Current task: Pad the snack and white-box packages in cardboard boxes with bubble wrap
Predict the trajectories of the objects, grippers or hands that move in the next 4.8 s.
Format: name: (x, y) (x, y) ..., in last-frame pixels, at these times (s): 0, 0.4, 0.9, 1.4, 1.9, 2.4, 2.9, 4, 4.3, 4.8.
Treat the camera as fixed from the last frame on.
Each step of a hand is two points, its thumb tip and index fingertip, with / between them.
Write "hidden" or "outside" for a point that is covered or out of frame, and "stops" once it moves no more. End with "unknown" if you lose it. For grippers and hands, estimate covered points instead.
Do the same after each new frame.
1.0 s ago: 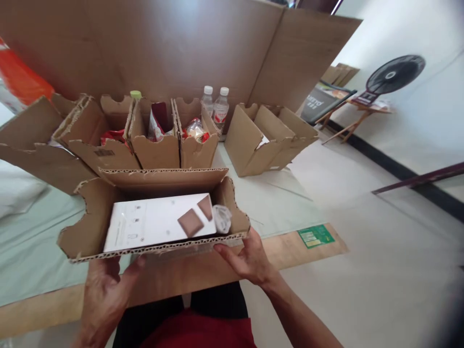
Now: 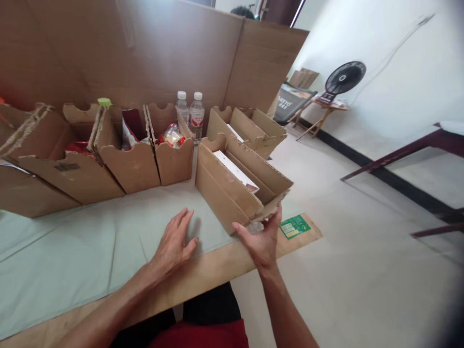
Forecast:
cardboard box with white package: (238, 186) (227, 172) (213, 154) (202, 125) stops
cardboard box with clear red snack bag: (172, 147) (172, 147) (172, 147) (172, 147) (186, 175) (222, 201) (202, 175) (193, 175) stops
bubble wrap strip: hidden hidden hidden hidden hidden hidden hidden outside outside (95, 257)
left hand: (191, 235)/(192, 212) (190, 241)/(197, 225) (191, 242)/(199, 229) (191, 243)/(199, 229) (154, 209)/(153, 198) (181, 225)/(175, 204) (166, 232)/(161, 203) (125, 277)/(133, 257) (114, 275)/(121, 254) (75, 280)/(91, 253)
right hand: (230, 220)/(275, 197) (213, 198)/(254, 179) (202, 199)/(203, 179) (193, 175)/(192, 154) (207, 198)/(199, 203) (252, 234)/(256, 221) (229, 203)/(230, 195) outside outside (113, 270)/(112, 257)

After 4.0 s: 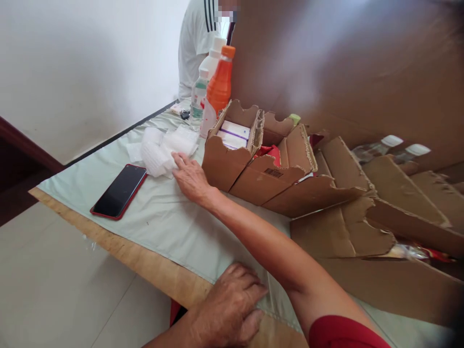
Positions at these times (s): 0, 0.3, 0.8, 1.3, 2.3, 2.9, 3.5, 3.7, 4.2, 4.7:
bubble wrap strip: (160, 155) (152, 157) (264, 282) (311, 345) outside outside outside (323, 326) (323, 331) outside
left hand: (261, 315)/(271, 298) (254, 302)/(266, 287) (254, 297)/(247, 265) (302, 326)/(274, 291) outside/(306, 347) (330, 345)/(299, 292) (285, 307)/(295, 284) (285, 336)/(297, 325) (266, 302)/(257, 280) (252, 284)/(242, 274)
right hand: (177, 173)/(172, 176) (169, 176)/(157, 167) (291, 324)/(278, 297) outside/(352, 318) outside outside outside (304, 344)/(293, 312) outside outside

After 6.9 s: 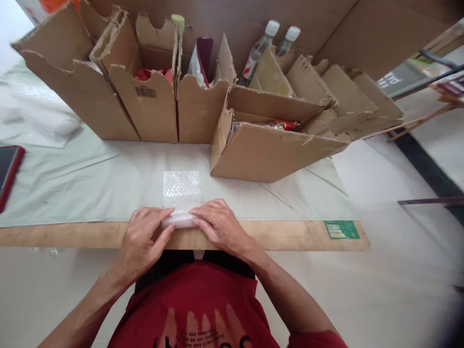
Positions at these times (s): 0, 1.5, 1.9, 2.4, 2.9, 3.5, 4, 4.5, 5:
cardboard box with clear red snack bag: (267, 138) (267, 138) (272, 145) (266, 149) (265, 144) (212, 116) (205, 175) (273, 173) (264, 148)
bubble wrap strip: (181, 203) (245, 229) outside (291, 159) (303, 149) (271, 170) (244, 188) (281, 195) (253, 176)
left hand: (170, 221)/(174, 209) (225, 204)/(230, 168) (254, 156)/(261, 156) (241, 165)/(272, 153) (231, 169)/(216, 126) (201, 168)/(171, 141) (179, 195)/(162, 184) (240, 184)/(229, 155) (242, 195)/(238, 160)
right hand: (193, 216)/(188, 212) (248, 228)/(248, 220) outside (287, 153)/(307, 160) (340, 163)/(351, 141) (286, 167)/(281, 145) (246, 211)/(256, 182) (288, 209)/(282, 192) (256, 191)/(259, 190)

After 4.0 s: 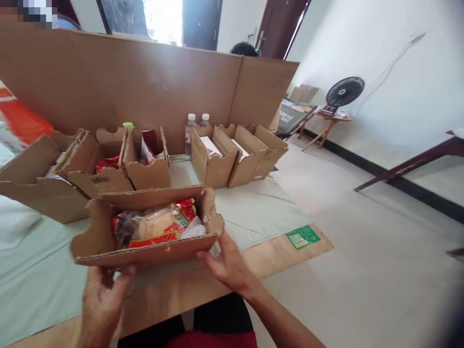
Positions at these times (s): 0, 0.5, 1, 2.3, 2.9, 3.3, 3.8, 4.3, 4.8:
cardboard box with clear red snack bag: (151, 230) (213, 209) (205, 192) (180, 142) stops
cardboard box with maroon and white pouches: (148, 159) (148, 159) (148, 159) (146, 160) (187, 224) (192, 213) (198, 183) (189, 187) (189, 187)
bubble wrap strip: (194, 229) (231, 223) (208, 213) hidden hidden hidden hidden hidden hidden
left hand: (131, 257)/(117, 250) (192, 226)/(178, 203) (199, 235)/(186, 205) (162, 211)/(160, 204) (130, 251)/(95, 228) (167, 246)/(158, 229) (167, 248)/(160, 224) (25, 238)/(30, 227) outside
right hand: (197, 250)/(200, 221) (235, 235)/(232, 220) (211, 226)/(216, 224) (151, 175)/(145, 162) (256, 232)/(244, 213) (221, 237)/(221, 223) (223, 225)/(226, 213) (183, 262)/(178, 251) (186, 259)/(178, 251)

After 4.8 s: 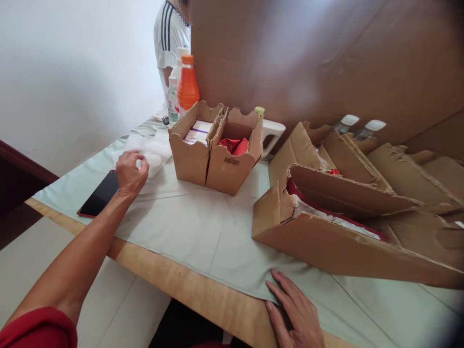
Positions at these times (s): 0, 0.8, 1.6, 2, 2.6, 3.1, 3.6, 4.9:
bubble wrap strip: (145, 155) (269, 298) (246, 307) (244, 297) (240, 298) (259, 282) (263, 279) (235, 290)
left hand: (146, 162)/(147, 161) (260, 296)/(247, 290) (199, 269)/(205, 248) (206, 271)/(206, 250) (193, 267)/(197, 249) (199, 243)/(186, 236) (232, 279)/(248, 256) (236, 203)/(231, 197)
right hand: (272, 301)/(266, 284) (273, 292)/(266, 264) (311, 306)/(301, 294) (342, 333)/(321, 301) (309, 318)/(299, 316) (349, 327)/(347, 325) (240, 285)/(241, 261) outside

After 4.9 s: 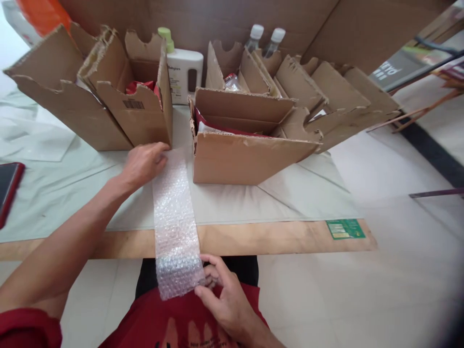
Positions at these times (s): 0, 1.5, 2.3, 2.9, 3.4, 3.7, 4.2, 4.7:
bubble wrap strip: (175, 222) (168, 199) (168, 212) (165, 215) (161, 206) (164, 220) (242, 237) (315, 91)
left hand: (165, 151)/(165, 148) (154, 226)/(142, 203) (153, 241)/(158, 227) (149, 230)/(153, 211) (137, 229)/(135, 215) (165, 229)/(166, 225) (203, 225)/(205, 198) (230, 154)/(240, 141)
right hand: (197, 289)/(194, 260) (181, 233)/(170, 229) (178, 232)/(171, 225) (173, 225)/(167, 214) (174, 210)/(167, 205) (176, 228)/(173, 222) (249, 238)/(248, 234) (330, 90)/(331, 89)

